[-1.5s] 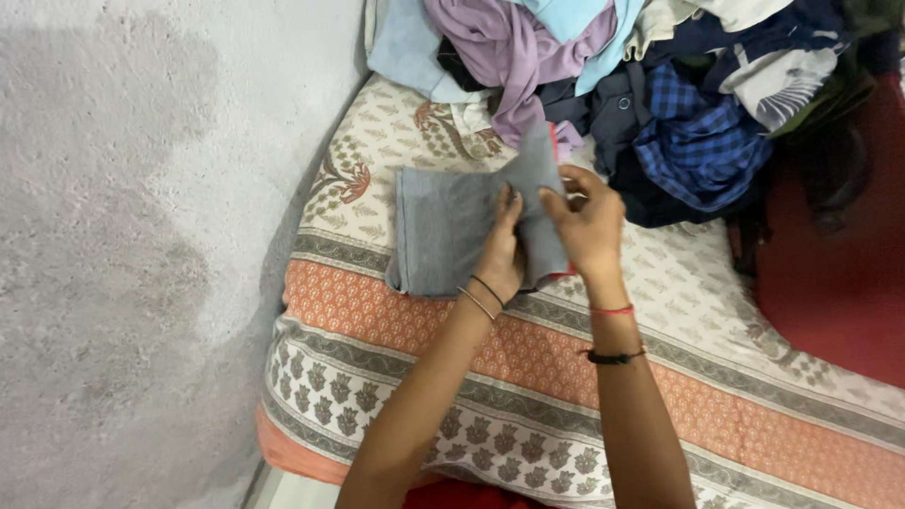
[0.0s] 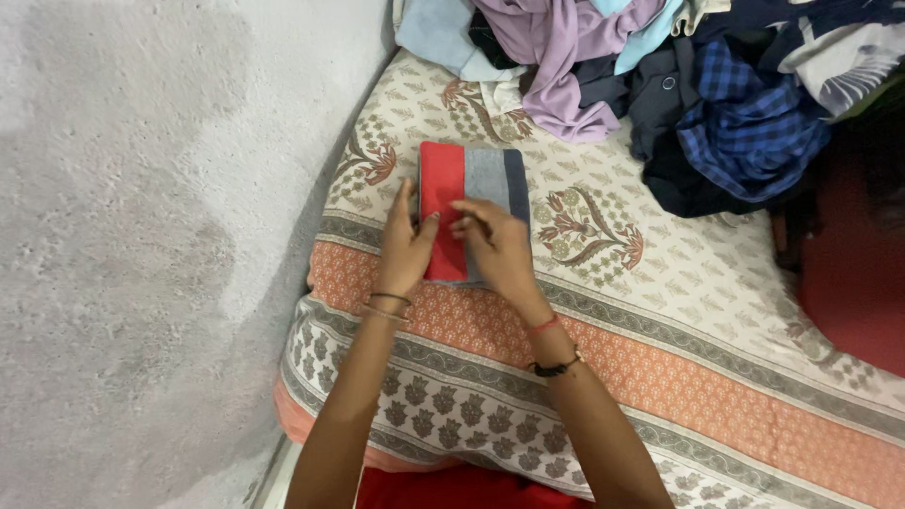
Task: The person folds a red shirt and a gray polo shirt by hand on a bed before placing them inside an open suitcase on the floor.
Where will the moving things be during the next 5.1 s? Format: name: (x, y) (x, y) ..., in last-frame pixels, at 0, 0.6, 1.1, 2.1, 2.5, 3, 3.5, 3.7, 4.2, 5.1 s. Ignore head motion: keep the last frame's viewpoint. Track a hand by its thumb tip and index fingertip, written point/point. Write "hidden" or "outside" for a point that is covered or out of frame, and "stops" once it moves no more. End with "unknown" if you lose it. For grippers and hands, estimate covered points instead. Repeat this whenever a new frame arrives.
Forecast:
gray T-shirt with red and navy stripes: (472, 213) (472, 215) (467, 218) (473, 216) (519, 96) (519, 181) (521, 185) (518, 184) (515, 179) (522, 183)
left hand: (439, 211)/(408, 174) (488, 187)/(473, 158) (483, 207)/(458, 162) (471, 201)/(451, 161) (453, 177)/(436, 137) (457, 208)/(447, 200) (463, 176)/(451, 165) (468, 149)/(454, 146) (461, 134)/(445, 130) (490, 133)/(489, 119)
right hand: (470, 225)/(454, 206) (484, 190)/(483, 160) (483, 213)/(509, 173) (490, 205)/(495, 189) (542, 164)/(541, 96) (534, 238)/(538, 191) (600, 181)/(592, 171) (593, 157)/(585, 160) (580, 152)/(585, 157) (507, 188)/(506, 162)

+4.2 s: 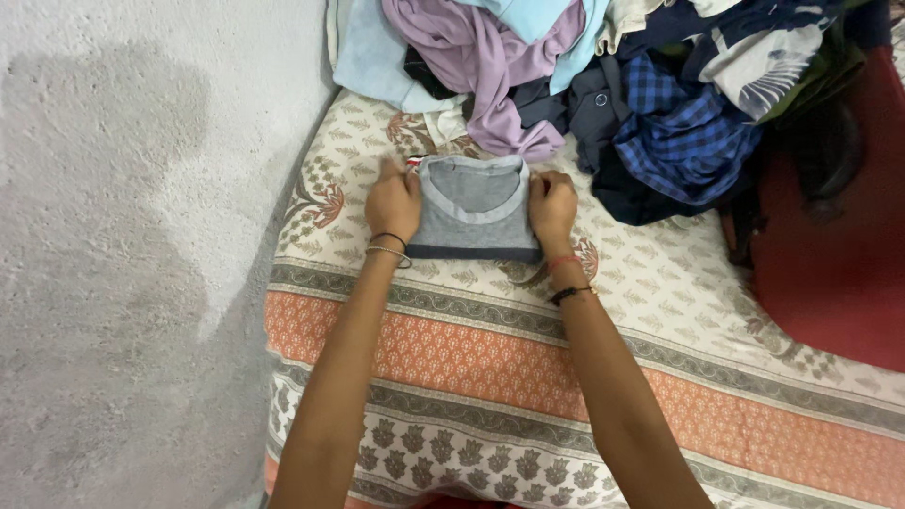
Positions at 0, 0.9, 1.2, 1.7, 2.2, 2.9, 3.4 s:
left hand: (412, 171)/(396, 169) (442, 165)/(440, 151) (492, 173)/(490, 157) (484, 164)/(486, 162) (498, 174)/(509, 149) (504, 169)/(505, 151) (482, 207)/(468, 163)
right hand: (534, 174)/(539, 177) (459, 223)/(456, 197) (459, 225)/(463, 206) (482, 215)/(480, 209) (531, 202)/(536, 186) (523, 205)/(521, 182) (520, 204)/(520, 182)

